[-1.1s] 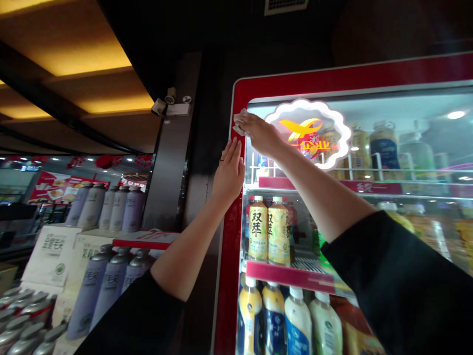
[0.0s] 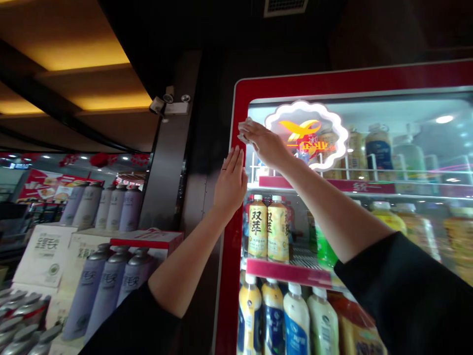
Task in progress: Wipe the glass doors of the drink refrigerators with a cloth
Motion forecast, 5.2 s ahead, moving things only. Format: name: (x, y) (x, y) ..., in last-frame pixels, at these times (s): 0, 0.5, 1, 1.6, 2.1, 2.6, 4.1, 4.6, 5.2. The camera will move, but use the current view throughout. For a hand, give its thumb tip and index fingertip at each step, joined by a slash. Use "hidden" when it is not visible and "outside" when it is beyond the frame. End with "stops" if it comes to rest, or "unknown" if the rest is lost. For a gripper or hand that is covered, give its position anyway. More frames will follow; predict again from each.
small crumpled white cloth: (245, 131) (241, 127) (261, 120) (281, 126) (285, 133) (295, 132) (336, 116) (351, 119) (362, 122)
left hand: (241, 170)/(246, 150) (241, 170)/(243, 152) (247, 174)/(255, 155) (251, 171)/(258, 153) (274, 169)/(281, 150) (277, 169)/(284, 151) (325, 168)/(330, 150) (326, 170)/(336, 149) (359, 166)/(355, 149)
right hand: (251, 141)/(232, 132) (246, 135)/(228, 127) (264, 131)/(249, 124) (286, 136)/(268, 127) (292, 145)/(274, 136) (301, 145)/(281, 134) (338, 128)/(315, 119) (358, 132)/(333, 123) (369, 137)/(342, 123)

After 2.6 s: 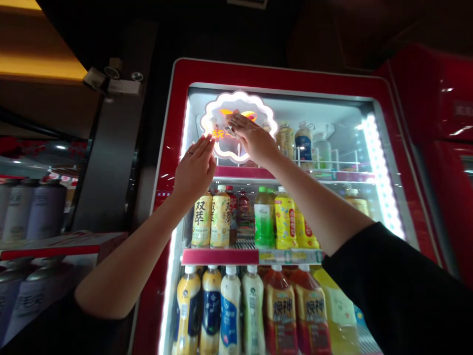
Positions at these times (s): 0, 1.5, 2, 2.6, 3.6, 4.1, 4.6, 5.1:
small crumpled white cloth: (233, 121) (268, 110) (280, 113) (288, 118) (293, 125) (288, 127) (297, 124) (299, 117)
left hand: (212, 157)/(220, 139) (255, 157)/(262, 140) (257, 159)/(266, 140) (281, 156)/(281, 141) (280, 163)/(290, 141) (279, 163)/(290, 139) (291, 165)/(302, 141) (292, 166)/(304, 141)
right hand: (238, 135)/(221, 123) (269, 121)/(252, 111) (284, 125)/(267, 116) (293, 131)/(274, 117) (300, 140)/(280, 128) (293, 139)/(274, 131) (299, 137)/(281, 129) (299, 132)/(283, 121)

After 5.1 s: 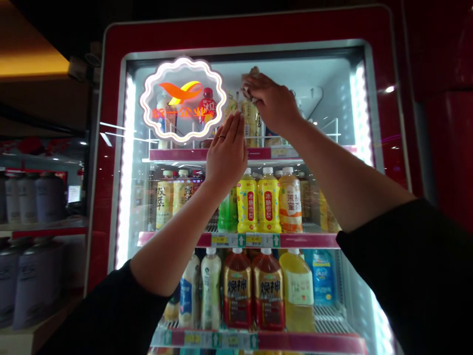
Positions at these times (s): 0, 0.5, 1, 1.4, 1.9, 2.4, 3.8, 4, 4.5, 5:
small crumpled white cloth: (251, 82) (261, 78) (273, 81) (272, 104) (304, 94) (296, 97) (357, 77) (353, 80) (372, 74) (369, 102)
left hand: (241, 144)/(252, 113) (242, 143)/(249, 115) (242, 141)/(247, 114) (252, 138)/(257, 113) (287, 131)/(290, 108) (287, 131)/(291, 108) (318, 136)/(320, 109) (317, 137)/(324, 106) (317, 137)/(322, 107) (315, 138)/(319, 109)
right hand: (253, 102)/(236, 90) (266, 97)/(249, 84) (279, 99)/(259, 87) (285, 119)/(260, 110) (311, 110)/(286, 103) (307, 113)/(279, 107) (359, 89)/(337, 82) (355, 97)/(334, 87) (367, 91)/(346, 83) (369, 119)/(347, 105)

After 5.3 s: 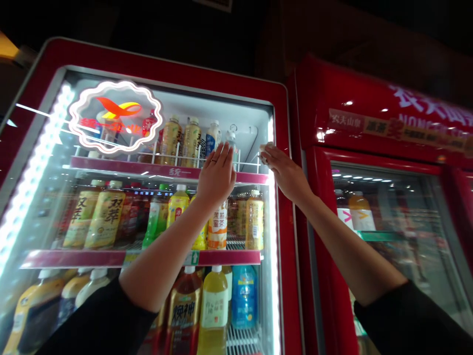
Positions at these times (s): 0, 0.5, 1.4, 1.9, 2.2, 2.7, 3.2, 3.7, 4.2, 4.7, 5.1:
small crumpled white cloth: (265, 152) (256, 147) (251, 134) (245, 137) (216, 136) (219, 129) (212, 131) (189, 139) (173, 142) (154, 132) (167, 126)
left hand: (229, 165)/(235, 146) (222, 182)/(230, 163) (206, 190)/(217, 171) (186, 182)/(198, 162) (177, 182)/(190, 162) (177, 183)/(189, 163) (159, 177)/(171, 160) (148, 178)/(157, 157) (146, 178)/(154, 154) (143, 179)/(156, 156) (139, 181)/(157, 158)
right hand: (271, 165)/(255, 152) (262, 160)/(247, 147) (251, 143)/(239, 131) (247, 147)/(236, 133) (221, 148)/(206, 131) (219, 141)/(207, 127) (216, 143)/(203, 128) (198, 154)/(178, 138) (183, 154)/(163, 141) (163, 147)/(144, 131) (162, 134)/(155, 124)

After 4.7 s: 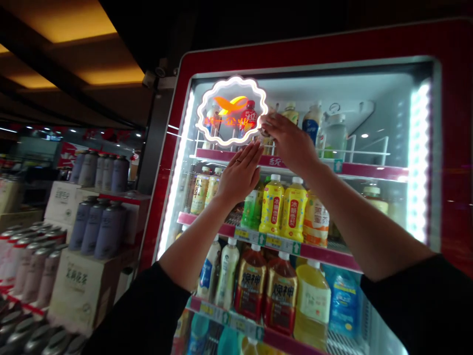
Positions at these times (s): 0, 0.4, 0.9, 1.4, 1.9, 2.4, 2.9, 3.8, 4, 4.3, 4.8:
small crumpled white cloth: (266, 121) (280, 114) (274, 116) (246, 123) (220, 117) (209, 111) (205, 106) (173, 125) (181, 120) (172, 127) (176, 117)
left hand: (255, 167)/(267, 145) (253, 169)/(266, 148) (206, 157)/(220, 140) (196, 159)/(208, 143) (194, 163)/(206, 146) (183, 158)/(191, 141) (177, 162)/(184, 146) (169, 175)/(176, 159) (170, 177)/(176, 160) (169, 181)/(175, 165) (169, 182)/(175, 164)
right hand: (273, 136)/(255, 122) (276, 123)/(264, 113) (276, 130)/(263, 114) (253, 136)/(238, 122) (229, 130)/(212, 117) (214, 121)/(201, 110) (210, 116)/(197, 106) (180, 132)/(167, 126) (188, 129)/(174, 124) (181, 137)/(166, 128) (181, 125)/(168, 116)

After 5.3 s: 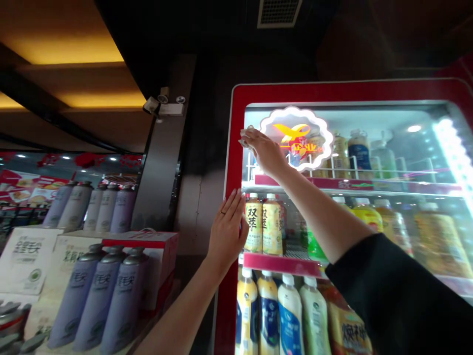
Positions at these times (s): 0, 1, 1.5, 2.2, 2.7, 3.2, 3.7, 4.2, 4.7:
small crumpled white cloth: (246, 136) (278, 153) (283, 164) (315, 165) (327, 159) (333, 158) (349, 148) (360, 146) (389, 141)
left hand: (240, 216)/(249, 193) (254, 210)/(264, 186) (287, 210)/(303, 186) (300, 209)/(316, 185) (324, 202)/(344, 176) (324, 205)/(350, 180) (324, 205)/(352, 181) (348, 206)/(374, 179) (382, 205)/(393, 181)
right hand: (250, 144)/(234, 136) (285, 163)/(267, 154) (295, 173)/(271, 164) (330, 175)/(305, 165) (338, 171)/(312, 161) (348, 167)/(320, 160) (359, 162)/(332, 149) (373, 159)/(345, 145) (397, 157)/(370, 143)

